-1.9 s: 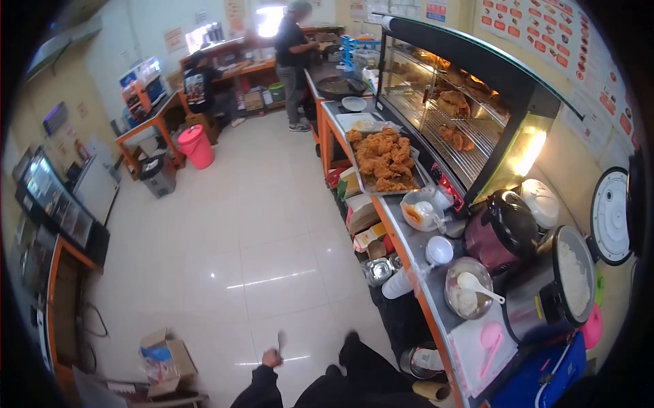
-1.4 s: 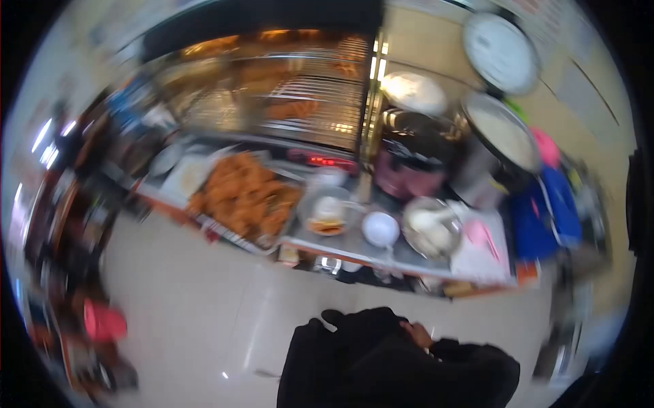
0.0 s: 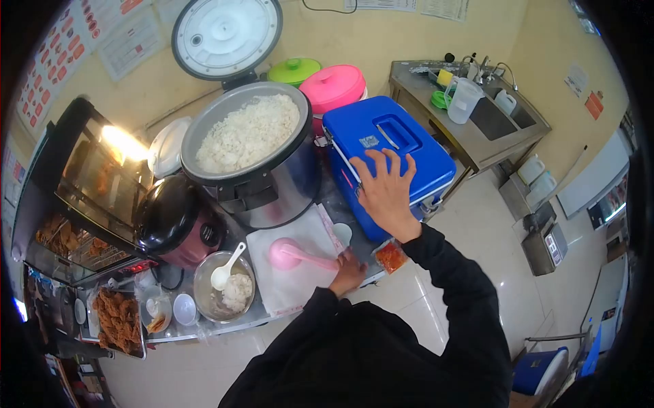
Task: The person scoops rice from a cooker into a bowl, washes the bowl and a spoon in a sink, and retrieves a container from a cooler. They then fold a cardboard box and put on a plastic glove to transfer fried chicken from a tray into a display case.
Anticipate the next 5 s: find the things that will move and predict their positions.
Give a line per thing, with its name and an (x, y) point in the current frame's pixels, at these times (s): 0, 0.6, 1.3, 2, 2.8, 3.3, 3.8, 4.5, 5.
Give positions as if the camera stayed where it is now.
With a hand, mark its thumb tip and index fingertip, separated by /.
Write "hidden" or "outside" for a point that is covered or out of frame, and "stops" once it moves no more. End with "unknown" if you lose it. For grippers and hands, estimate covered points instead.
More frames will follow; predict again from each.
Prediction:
blue cooler lid: (390, 145) (446, 85) (447, 84) (458, 85) (447, 76) (413, 77) (346, 172) (301, 228) (301, 228)
white wrapped rice packet: hidden (365, 143) (365, 143) hidden hidden (377, 120) (169, 384) outside (73, 379)
left hand: (365, 265)/(350, 250) (305, 257)/(308, 269) (275, 338)/(264, 342) (354, 158)/(350, 157) (363, 163)/(365, 164) (363, 135)/(369, 115) (188, 390)/(174, 375) outside (84, 383)/(86, 383)
right hand: (368, 188)/(360, 160) (472, 77)/(472, 71) (474, 75)/(470, 72) (480, 79)/(479, 73) (473, 80)/(470, 72) (447, 103)/(440, 85) (377, 187)/(362, 168) (230, 376)/(240, 369) (136, 373)/(141, 366)

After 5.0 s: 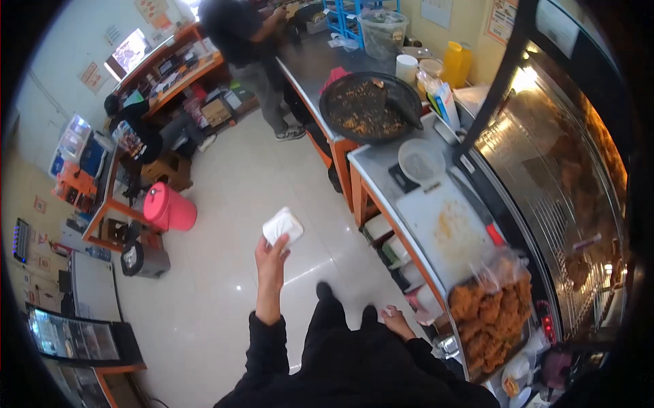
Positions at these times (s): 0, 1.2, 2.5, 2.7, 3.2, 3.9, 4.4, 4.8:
white wrapped rice packet: (283, 227) hidden hidden hidden hidden (315, 84) stops
orange cardboard takeout box: hidden hidden (414, 272) (413, 280) (425, 291) (324, 216) (277, 94) (277, 84)
left hand: (284, 236)/(278, 228) (350, 252)/(349, 250) (403, 274)/(402, 269) (408, 278)/(403, 275) (408, 283)/(406, 277) (280, 227)/(294, 224) (253, 92)/(258, 80) (264, 77)/(272, 80)
right hand: (379, 313)/(387, 305) (363, 299)/(365, 300) (403, 291)/(406, 300) (400, 285)/(405, 287) (409, 292)/(408, 290) (317, 244)/(327, 234) (296, 110)/(298, 110) (300, 84)/(304, 80)

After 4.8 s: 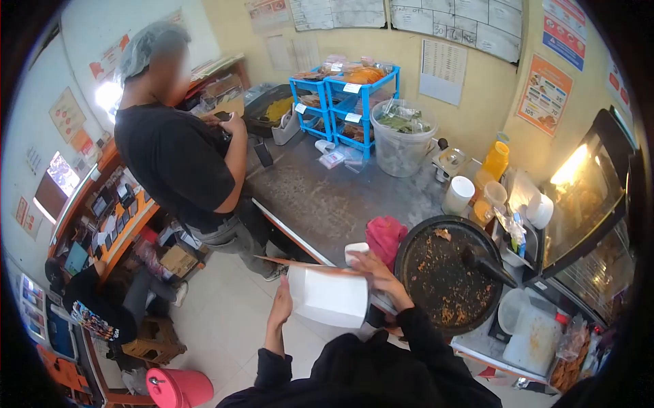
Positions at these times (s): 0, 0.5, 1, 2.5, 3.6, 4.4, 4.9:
white wrapped rice packet: (357, 252) (385, 212) hidden hidden hidden hidden hidden
orange cardboard takeout box: (325, 293) (320, 204) (353, 203) (377, 199) stops
left hand: (290, 279)/(297, 272) (295, 220)/(303, 222) (329, 216)/(336, 219) (599, 339)/(600, 336) unknown
right hand: (355, 275)/(349, 260) (377, 203)/(384, 198) (335, 222)/(342, 206) (586, 348)/(587, 343) unknown

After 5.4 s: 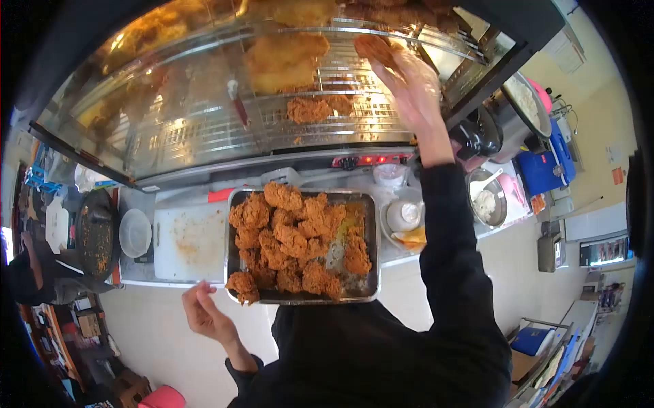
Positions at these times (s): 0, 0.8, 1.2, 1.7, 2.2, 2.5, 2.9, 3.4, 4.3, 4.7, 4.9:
fried chicken piece: (291, 240) (291, 240) (289, 233) (372, 169) (350, 168) (386, 94) hidden hidden hidden hidden hidden
fried chicken piece: (356, 257) (356, 257) (356, 257) (356, 257) (356, 257) (356, 257) (356, 257) (356, 259) (418, 99) hidden hidden
left hand: (199, 292)/(205, 287) (198, 296)/(203, 289) (213, 289)/(218, 284) (202, 293)/(208, 289) (198, 295)/(202, 289) (203, 295)/(209, 289) (196, 313)/(200, 307) (215, 294)/(220, 289) (212, 296)/(217, 291) (205, 308)/(210, 304) (205, 312)/(209, 308)
right hand: (403, 59)/(397, 51) (353, 129)/(362, 99) (294, 256)/(292, 223) (402, 174)/(380, 152) (358, 189)/(365, 179) (387, 113)/(398, 92) (414, 56)/(423, 44) (365, 251)/(357, 234) (422, 119)/(429, 103) (355, 45)/(351, 34) (354, 38)/(354, 27)

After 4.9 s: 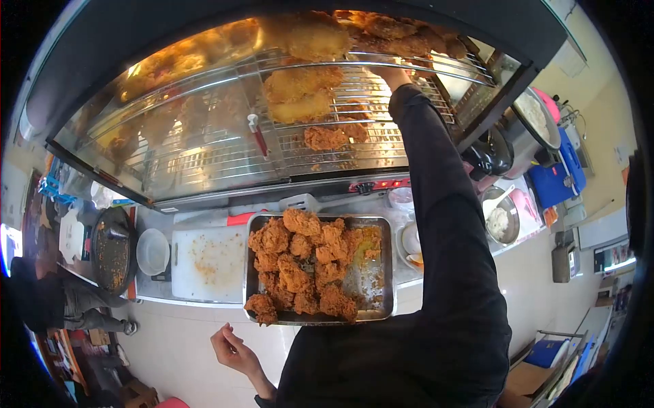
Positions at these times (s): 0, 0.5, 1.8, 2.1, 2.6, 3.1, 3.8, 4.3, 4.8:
fried chicken piece: (332, 243) (332, 243) (434, 97) (433, 81) (425, 87) stops
fried chicken piece: (301, 222) (301, 222) (301, 222) (301, 222) (301, 222) (308, 218) (414, 78) hidden hidden
left hand: (224, 331)/(228, 328) (228, 320)/(233, 316) (234, 322)/(239, 317) (228, 324)/(232, 319) (238, 315)/(242, 310) (231, 320)/(236, 316) (227, 323)/(234, 321) (224, 327)/(229, 323) (222, 345)/(227, 340)
right hand: (367, 64)/(366, 52) (390, 107)/(385, 87) (421, 122)/(424, 89) (433, 94)/(433, 74) (311, 246)/(312, 215) (326, 218)/(323, 206) (408, 74)/(409, 62) (381, 114)/(379, 105) (349, 63)/(356, 53)

